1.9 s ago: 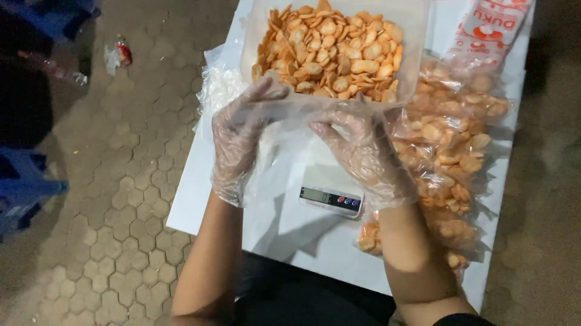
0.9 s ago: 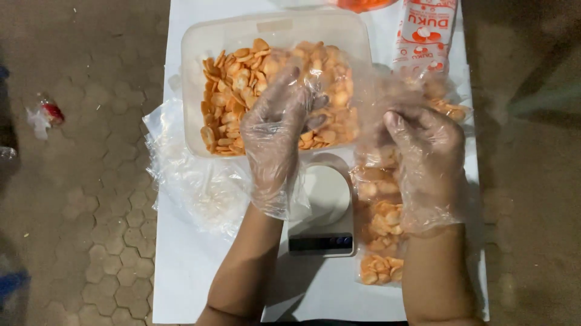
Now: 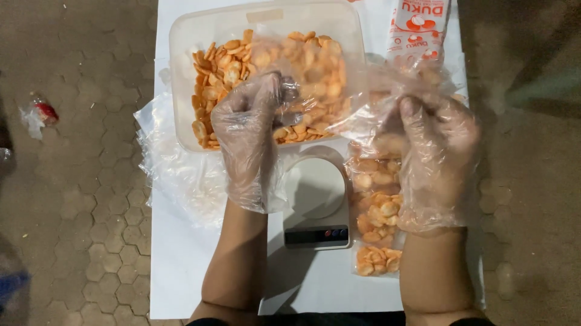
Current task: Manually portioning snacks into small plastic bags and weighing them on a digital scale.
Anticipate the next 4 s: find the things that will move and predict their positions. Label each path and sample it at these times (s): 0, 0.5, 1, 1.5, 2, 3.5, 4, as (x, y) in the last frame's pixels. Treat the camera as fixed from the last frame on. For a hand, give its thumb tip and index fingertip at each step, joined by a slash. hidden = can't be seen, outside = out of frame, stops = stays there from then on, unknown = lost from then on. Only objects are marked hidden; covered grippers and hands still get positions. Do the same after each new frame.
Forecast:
small clear plastic bag: (336, 86) (347, 155) (353, 137) (365, 129) (363, 135) (371, 146) (358, 147)
left hand: (274, 80)/(284, 84) (344, 167)/(349, 125) (345, 129)/(333, 123) (343, 121)/(341, 117) (363, 137)/(355, 123) (317, 120)/(318, 107) (344, 132)/(344, 124)
right hand: (405, 99)/(399, 107) (350, 145)/(353, 138) (356, 132)/(389, 84) (383, 115)/(417, 64) (375, 113)/(371, 111) (404, 129)/(402, 123) (392, 125)/(398, 117)

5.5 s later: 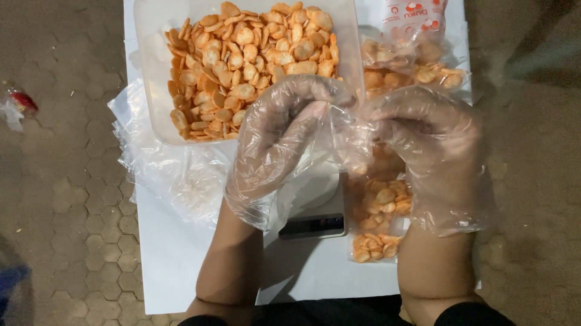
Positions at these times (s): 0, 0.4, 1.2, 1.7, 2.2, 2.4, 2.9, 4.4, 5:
small clear plastic bag: (350, 138) (361, 123) (359, 132) (349, 134) (352, 141) (352, 148) (350, 167) (360, 127) (398, 117)
left hand: (319, 107)/(326, 91) (338, 135)/(331, 83) (339, 128)/(342, 99) (336, 120)/(337, 106) (339, 129)/(349, 111) (333, 134)/(347, 98) (330, 148)/(351, 130) (313, 127)/(313, 117) (345, 121)/(344, 116)
right hand: (373, 125)/(381, 112) (395, 93)/(389, 98) (371, 105)/(382, 97) (361, 118)/(382, 98) (355, 112)/(369, 96) (362, 128)/(369, 113) (375, 151)/(404, 101) (377, 151)/(426, 109) (466, 101)/(450, 98)

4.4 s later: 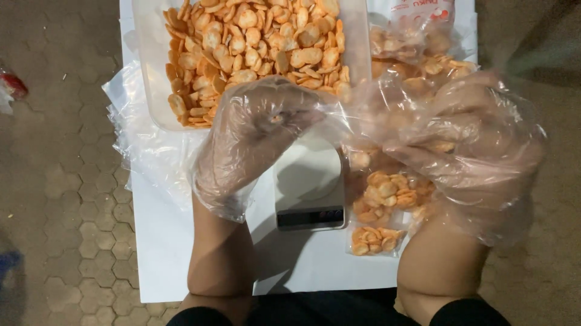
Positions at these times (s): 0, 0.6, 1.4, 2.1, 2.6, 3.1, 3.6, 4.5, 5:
small clear plastic bag: (368, 120) (409, 110) (364, 122) (301, 103) (192, 34) (211, 45) (218, 59) (190, 59) (189, 51)
left hand: (319, 118)/(320, 107) (353, 113)/(353, 107) (332, 112)/(336, 105) (254, 114)/(254, 101) (176, 71)/(164, 52) (186, 78)/(182, 62) (188, 82)/(190, 67) (172, 92)/(177, 70) (182, 87)/(183, 69)
right hand: (383, 145)/(437, 102) (484, 94)/(465, 90) (387, 133)/(396, 111) (403, 131)/(394, 111) (291, 103)/(287, 83) (296, 82)/(290, 68) (302, 29)/outside outside (451, 126)/outside

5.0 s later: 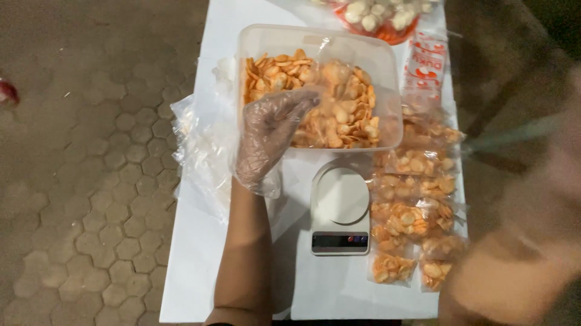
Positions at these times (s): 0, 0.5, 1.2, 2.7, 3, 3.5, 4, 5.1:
small clear plastic bag: (329, 83) (323, 87) (329, 88) (330, 94) (348, 91) (373, 86) (341, 89) (350, 81)
left hand: (312, 106)/(317, 94) (318, 103)/(325, 93) (313, 109)/(322, 96) (332, 133)/(316, 82) (340, 132)/(321, 72) (337, 117)/(321, 139) (297, 108)/(281, 133) (308, 108)/(292, 128)

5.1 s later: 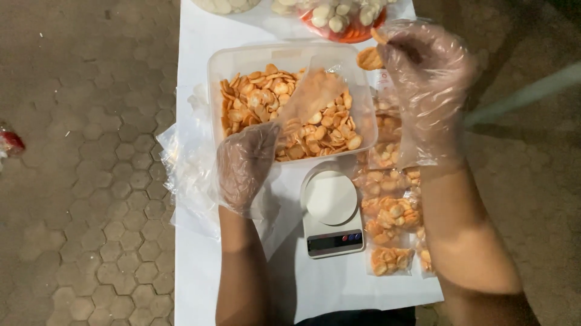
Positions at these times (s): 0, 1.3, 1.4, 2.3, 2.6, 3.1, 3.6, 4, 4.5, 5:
pinch of orange crackers: hidden hidden hidden (365, 58) (345, 72) hidden hidden hidden hidden hidden
left hand: (275, 128)/(265, 148) (276, 128)/(259, 157) stops
right hand: (377, 43)/(391, 36) (322, 145)/(334, 128) (328, 137)/(334, 125) (362, 63)/(379, 64) (347, 75)/(354, 61) (355, 54)/(358, 37) (320, 139)/(331, 123) (321, 102)/(321, 99) (351, 42)/(346, 34) (316, 124)/(314, 104)

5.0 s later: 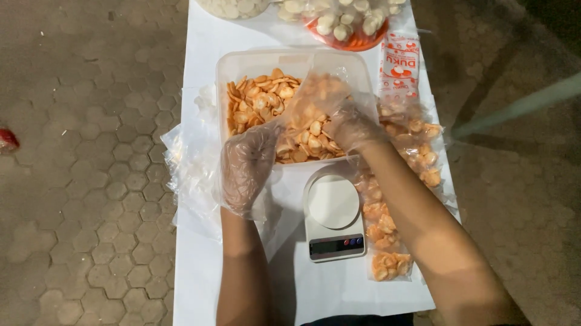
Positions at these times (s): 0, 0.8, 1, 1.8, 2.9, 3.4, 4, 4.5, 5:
small clear plastic bag: (313, 98) (314, 103) (312, 99) (291, 83) (291, 84) (292, 83) (300, 92) (306, 91) (308, 88)
pinch of orange crackers: hidden (364, 59) (322, 93) hidden hidden hidden hidden hidden hidden
left hand: (274, 131)/(264, 157) (278, 128)/(265, 151) (274, 127)/(263, 150) (262, 123)/(261, 107) (265, 126)/(260, 139) (257, 123)/(259, 120) (266, 121)/(270, 125) (271, 120)/(275, 128) (271, 122)/(275, 124)
right hand: (320, 128)/(318, 108) (361, 57)/(368, 51) (365, 55)/(362, 46) (310, 122)/(306, 116) (345, 34)/(336, 25) (258, 135)/(257, 131) (343, 68)/(346, 63) (342, 71)/(338, 54) (315, 130)/(312, 120)

